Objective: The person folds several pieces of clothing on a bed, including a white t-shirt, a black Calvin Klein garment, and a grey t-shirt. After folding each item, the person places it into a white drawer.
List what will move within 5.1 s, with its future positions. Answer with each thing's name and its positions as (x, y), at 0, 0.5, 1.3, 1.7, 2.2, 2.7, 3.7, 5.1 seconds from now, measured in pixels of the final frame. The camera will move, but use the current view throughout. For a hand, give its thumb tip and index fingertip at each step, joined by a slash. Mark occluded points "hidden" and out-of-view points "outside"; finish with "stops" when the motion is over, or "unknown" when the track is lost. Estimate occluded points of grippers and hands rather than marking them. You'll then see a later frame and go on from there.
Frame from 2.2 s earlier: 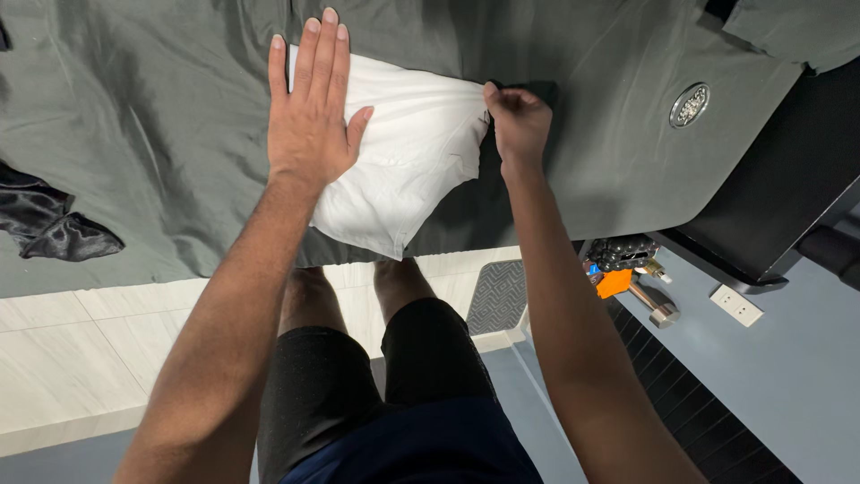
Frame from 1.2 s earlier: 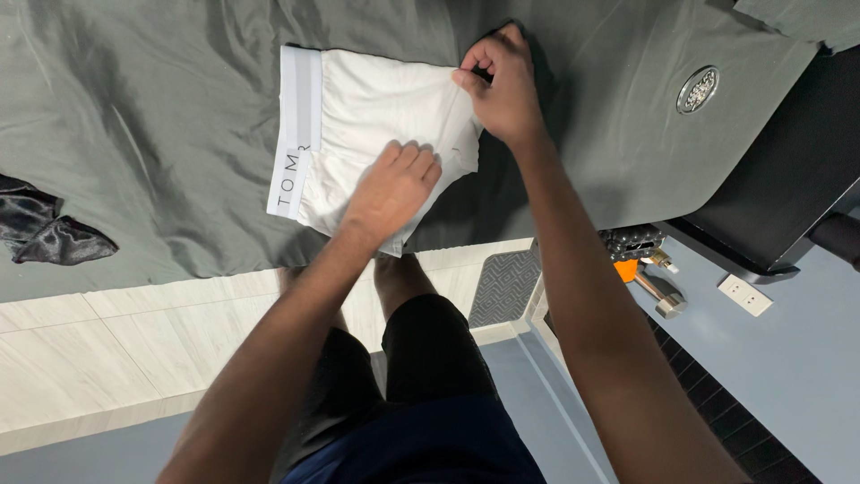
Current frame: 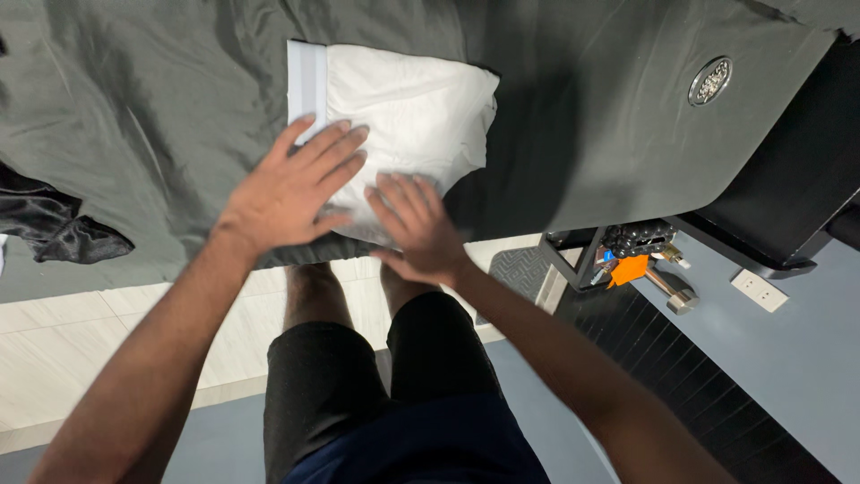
white boxer briefs: (387, 137) (390, 121) (388, 113) (387, 110) (385, 109) (391, 117) (392, 116) (328, 112)
left hand: (347, 218)/(359, 151) (323, 203)/(334, 152) (346, 73)/(321, 58) (347, 98)/(335, 50) (371, 119)/(344, 39) (388, 144)/(354, 51) (411, 170)/(410, 114) (288, 108)/(274, 78)
right hand: (374, 254)/(375, 197) (439, 162)/(433, 148) (465, 80)/(467, 81) (461, 99)/(478, 56) (384, 115)/(416, 56) (458, 128)/(522, 87) (458, 122)/(478, 111) (350, 158)/(357, 86)

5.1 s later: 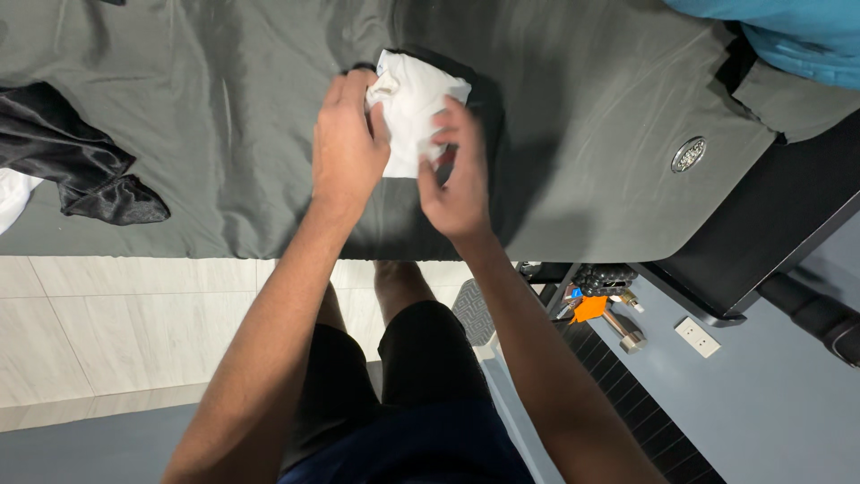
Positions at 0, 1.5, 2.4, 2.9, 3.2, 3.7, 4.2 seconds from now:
white boxer briefs: (414, 114) (417, 274) outside outside outside outside outside
left hand: (377, 104)/(374, 75) (335, 299)/(400, 238) outside outside outside outside outside
right hand: (421, 159)/(446, 97) (439, 389)/(432, 374) outside outside outside outside outside

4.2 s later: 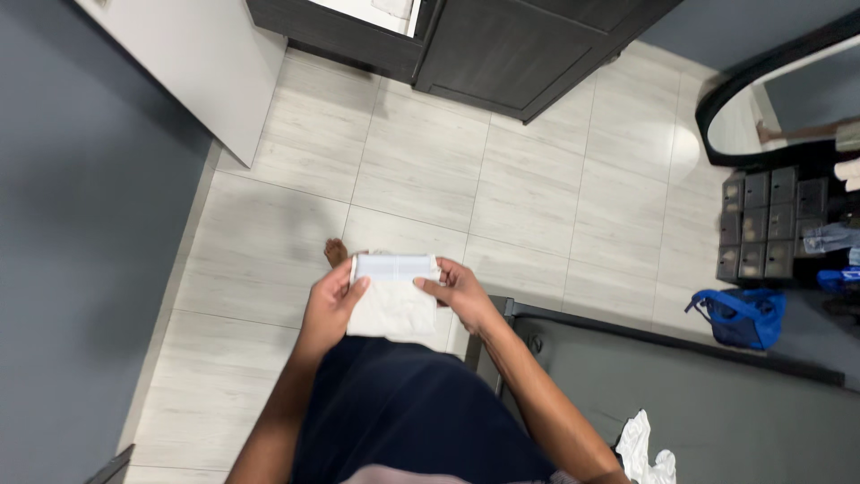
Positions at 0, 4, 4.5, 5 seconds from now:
white boxer briefs: (395, 296) (392, 2) outside outside
left hand: (367, 275)/(369, 251) (390, 21)/(389, 2) (391, 23)/outside (386, 12)/outside

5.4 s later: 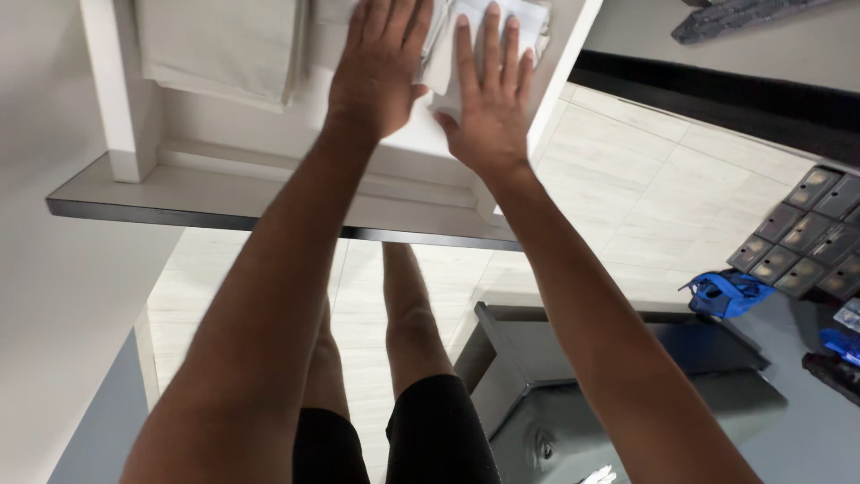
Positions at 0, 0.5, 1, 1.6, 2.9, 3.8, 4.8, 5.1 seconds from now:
white boxer briefs: (490, 56) hidden hidden outside outside hidden hidden hidden
right hand: (439, 110)/(466, 21) (491, 32)/(496, 26) (483, 77)/(474, 21) (429, 462)/(408, 423) outside outside outside outside

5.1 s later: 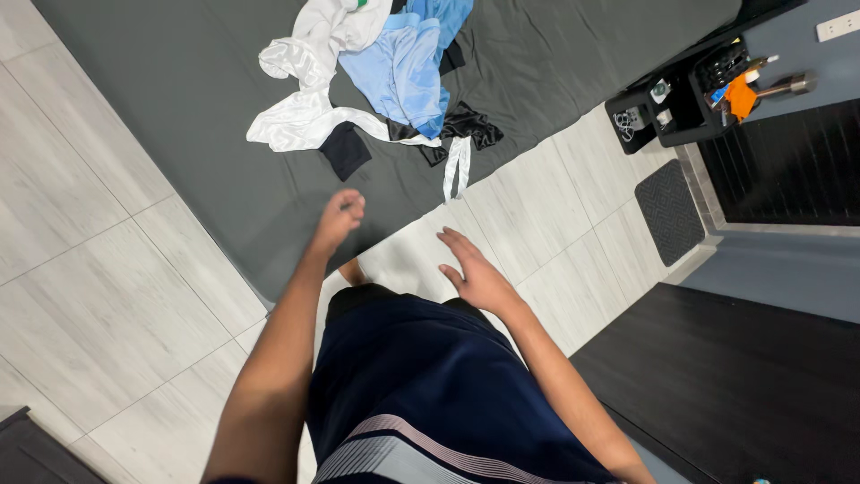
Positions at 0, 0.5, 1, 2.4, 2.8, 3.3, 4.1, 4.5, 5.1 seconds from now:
small folded black garment: (345, 149) (346, 147) (438, 153) (426, 322) (401, 358) (356, 470) outside outside outside
left hand: (363, 202)/(362, 193) (337, 142)/(341, 147) (427, 159)/(418, 158) (415, 313)/(389, 290) (366, 409)/(379, 353) outside/(331, 475) outside outside outside
right hand: (441, 270)/(438, 236) (476, 219)/(470, 196) (457, 131)/(437, 146) (461, 287)/(454, 326) (406, 332)/(403, 353) outside outside outside outside

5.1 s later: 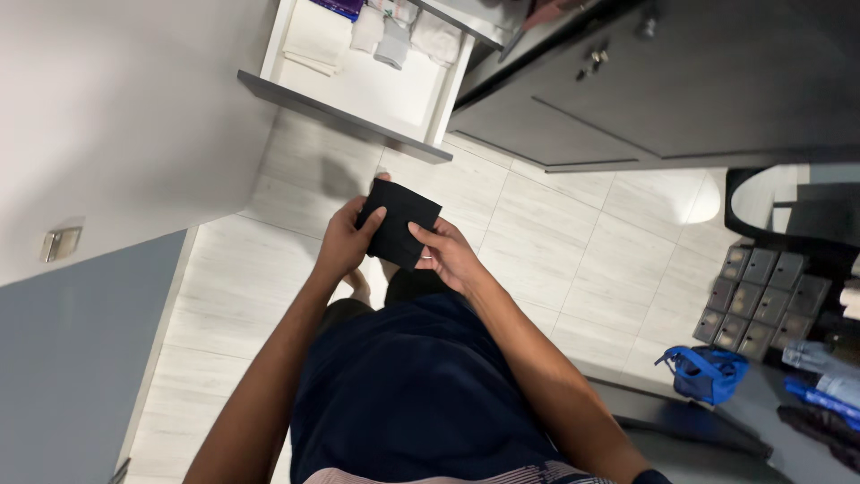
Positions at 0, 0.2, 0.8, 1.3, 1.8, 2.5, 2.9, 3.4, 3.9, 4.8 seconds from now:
small folded black garment: (399, 223) (385, 177) (394, 39) (389, 35) (383, 25) (374, 54) (376, 45) (376, 45) hidden hidden
folded grey socks: (392, 43) (392, 43) (392, 43) (392, 43) (392, 43) (392, 43) (399, 43) (403, 84) (397, 63) (395, 42)
left hand: (383, 210)/(383, 209) (369, 157)/(367, 160) (371, 37)/(358, 21) (362, 101)/(358, 92) (346, 94)/(347, 90) (361, 77)/(357, 70) (384, 56)/(363, 28) (374, 52)/(373, 46) (376, 70)/(372, 53) (370, 66)/(367, 57)
right hand: (412, 225)/(406, 221) (398, 176)/(393, 171) (410, 53)/(413, 50) (395, 100)/(397, 88) (396, 41)/(408, 41) (395, 90)/(403, 87) (394, 52)/(405, 67) (404, 106)/(413, 119) (395, 84)/(399, 90) (397, 58)/(406, 67)

